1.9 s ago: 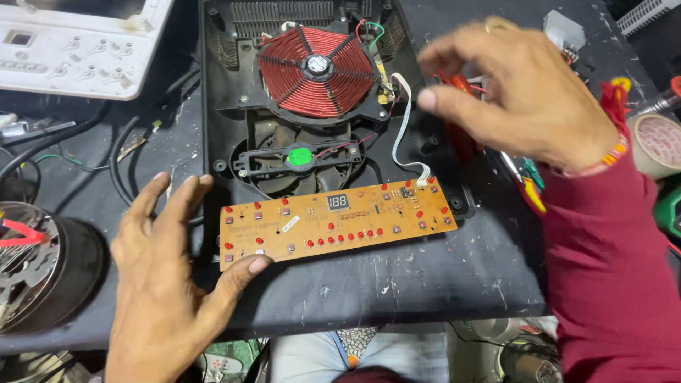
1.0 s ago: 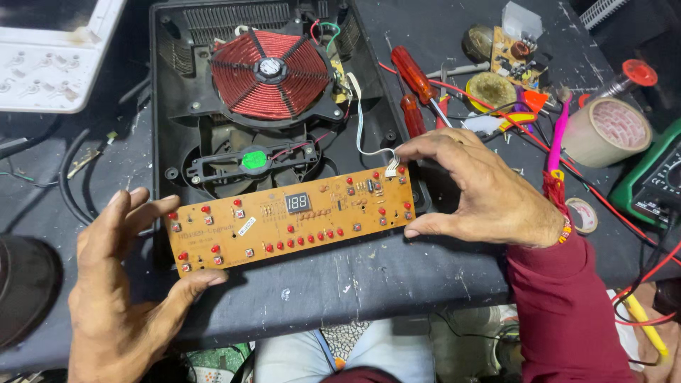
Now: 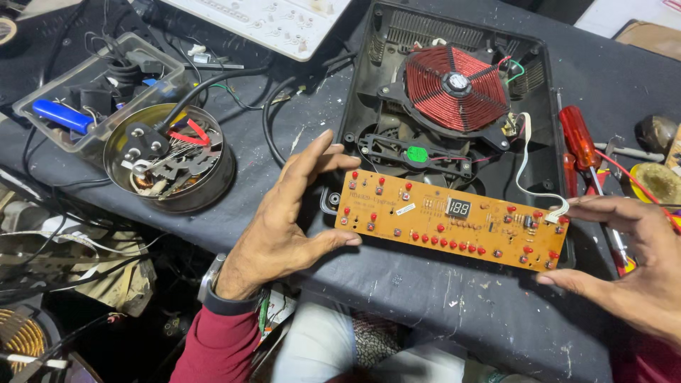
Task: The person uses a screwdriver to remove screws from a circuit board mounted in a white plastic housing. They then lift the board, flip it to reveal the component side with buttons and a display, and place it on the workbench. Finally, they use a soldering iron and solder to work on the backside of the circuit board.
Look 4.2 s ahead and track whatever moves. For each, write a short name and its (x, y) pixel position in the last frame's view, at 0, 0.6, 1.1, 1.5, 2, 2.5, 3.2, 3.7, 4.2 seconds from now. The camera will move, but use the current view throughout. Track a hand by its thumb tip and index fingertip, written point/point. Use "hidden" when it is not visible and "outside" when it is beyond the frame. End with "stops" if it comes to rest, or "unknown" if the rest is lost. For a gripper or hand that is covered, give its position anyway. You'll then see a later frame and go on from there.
long orange and green circuit board: (451, 221) (474, 231) (480, 256) (473, 250) (470, 248) (471, 247) (496, 257) (496, 253) (487, 255)
left hand: (358, 246)/(326, 131) (358, 246)/(337, 178) (343, 252)/(352, 245) (343, 266)/(352, 247) (346, 267)/(349, 246) (344, 265)/(349, 247) (338, 259)/(334, 243) (332, 258)/(328, 245) (319, 267)/(313, 248)
right hand: (545, 274)/(592, 202) (605, 275)/(619, 208) (602, 189)/(571, 213) (605, 185)/(574, 211) (598, 184)/(569, 207) (606, 182)/(575, 212) (611, 206)/(573, 227) (612, 216)/(580, 234) (621, 213)/(576, 224)

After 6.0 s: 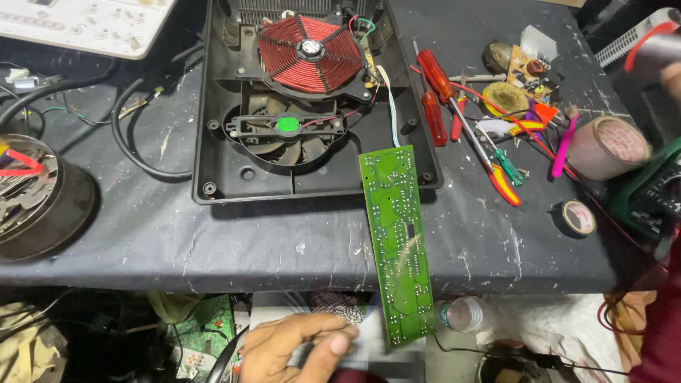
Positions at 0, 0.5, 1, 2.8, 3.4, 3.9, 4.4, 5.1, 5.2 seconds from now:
red spool of solder wire: hidden (426, 297) (373, 312) (302, 266) (312, 263) (320, 260) (319, 235) (310, 230) (312, 229)
yellow soldering iron: (649, 327) (649, 327) (649, 327) hidden (660, 337) outside (668, 275) (501, 226) (498, 228)
left hand: (340, 333)/(340, 317) (408, 300)/(395, 236) (342, 289)/(374, 236) (314, 251)/(313, 233) unknown

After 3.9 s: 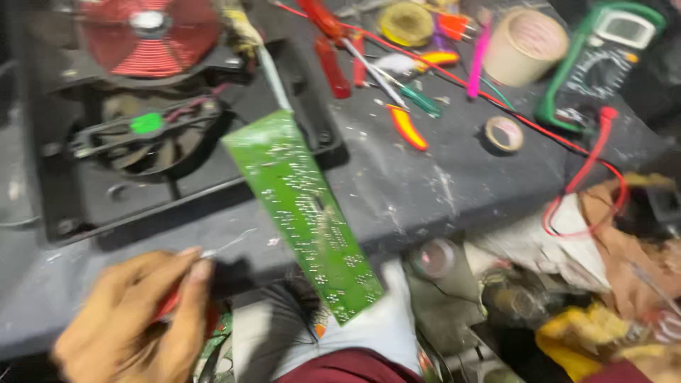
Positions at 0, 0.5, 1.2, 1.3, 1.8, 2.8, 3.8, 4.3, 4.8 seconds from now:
red spool of solder wire: (179, 303) (167, 275) (177, 269) (180, 266) (179, 261) (173, 266) (151, 265) (175, 255) (178, 253)
yellow soldering iron: (658, 293) (561, 193) (380, 194) (377, 196) (378, 201) (372, 189) (389, 156) (381, 160) (376, 168)
left hand: (202, 269)/(189, 255) (195, 241)/(182, 238) (194, 244)/(183, 237) (197, 243)/(185, 236) (195, 241)/(184, 234) (191, 245)/(179, 240) (168, 243)/(159, 237) (190, 237)/(181, 229) (191, 235)/(183, 229)
right hand: (635, 239)/(617, 239) (557, 197)/(528, 196) (419, 190)/(407, 193) (416, 192)/(405, 193) (413, 198)/(409, 187) (409, 182)/(407, 178) (426, 141)/(418, 149) (418, 149)/(408, 150) (412, 158)/(406, 153)

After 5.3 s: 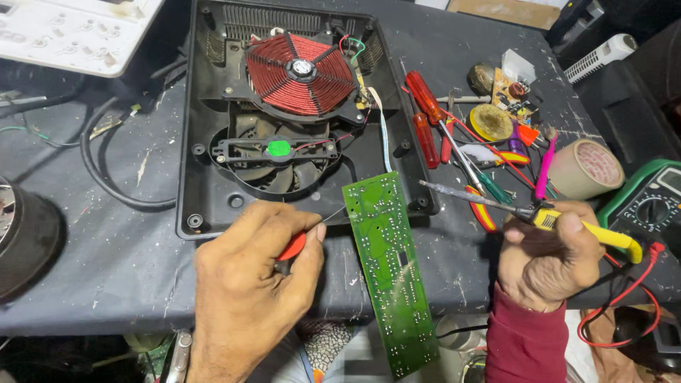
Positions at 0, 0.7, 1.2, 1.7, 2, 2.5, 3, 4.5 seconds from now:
red spool of solder wire: (292, 248) (361, 211) (360, 210) (331, 240) (360, 240) (368, 234) (369, 235) (375, 240)
yellow soldering iron: (549, 219) (520, 224) (516, 227) (532, 228) (522, 231) (521, 238) stops
left hand: (317, 231)/(311, 217) (376, 201)/(369, 190) (373, 202)/(368, 188) (354, 223)/(347, 209) (376, 227)/(368, 212) (381, 222)/(373, 210) (383, 223)/(374, 209) (387, 229)/(379, 214)
right hand: (573, 223)/(551, 225) (542, 227)/(528, 223) (540, 230)/(526, 224) (558, 234)/(537, 231) (544, 237)/(527, 227) (544, 242)/(528, 234) (544, 247)/(532, 231) (546, 250)/(531, 233)

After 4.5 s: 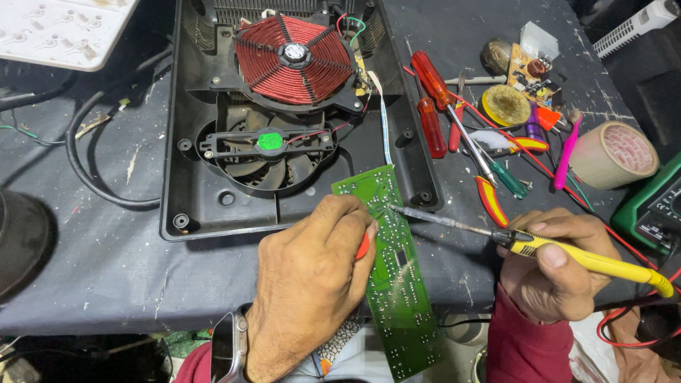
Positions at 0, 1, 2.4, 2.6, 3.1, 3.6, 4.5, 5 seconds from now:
red spool of solder wire: (362, 248) (331, 252) (311, 265) (311, 272) (340, 257) (340, 256) (292, 303) (329, 325)
yellow soldering iron: (530, 244) (530, 243) (540, 234) (540, 239) (518, 239) (512, 254) (548, 251) (556, 298)
left hand: (375, 235)/(367, 219) (342, 244)/(339, 221) (328, 250)/(322, 235) (328, 258)/(324, 242) (347, 250)/(345, 231) (349, 250)/(345, 228) (314, 280)/(308, 266) (348, 307)/(342, 297)
right hand: (558, 255)/(543, 235) (561, 251)/(540, 234) (576, 243)/(545, 236) (571, 244)/(543, 236) (548, 245)/(526, 235) (539, 266)/(526, 242) (583, 259)/(555, 246) (590, 312)/(564, 292)

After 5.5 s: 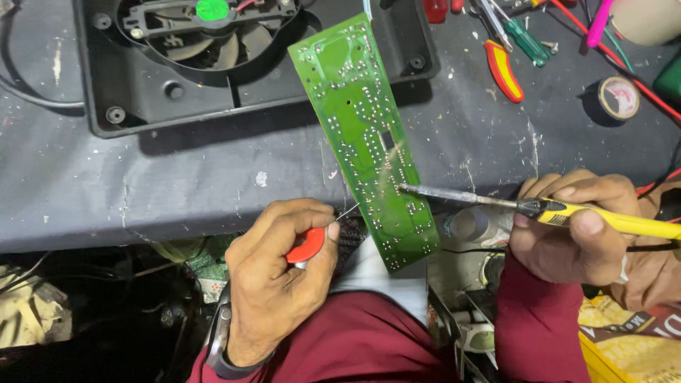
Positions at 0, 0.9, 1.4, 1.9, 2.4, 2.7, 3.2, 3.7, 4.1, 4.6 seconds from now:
red spool of solder wire: (305, 247) (328, 282) (328, 288) (334, 301) (342, 307) (345, 316) (354, 322) (365, 323) (381, 306) (395, 287)
yellow soldering iron: (560, 214) (561, 256) (549, 263) (547, 271) (554, 277) (568, 281) (579, 284) (583, 288) (568, 286) (550, 281)
left hand: (332, 226)/(324, 218) (353, 261)/(348, 255) (351, 266)/(345, 257) (356, 280)/(352, 271) (362, 288)/(358, 281) (366, 293)/(362, 285) (375, 296)/(371, 290) (381, 298)/(378, 291) (386, 288)/(386, 270) (393, 281)/(395, 255)
right hand: (597, 221)/(575, 201) (595, 265)/(568, 248) (580, 269)/(558, 252) (578, 278)/(554, 262) (596, 280)/(562, 266) (612, 279)/(583, 272) (619, 282)/(589, 277) (626, 289)/(593, 283) (614, 289)/(579, 280) (594, 288)/(567, 277)

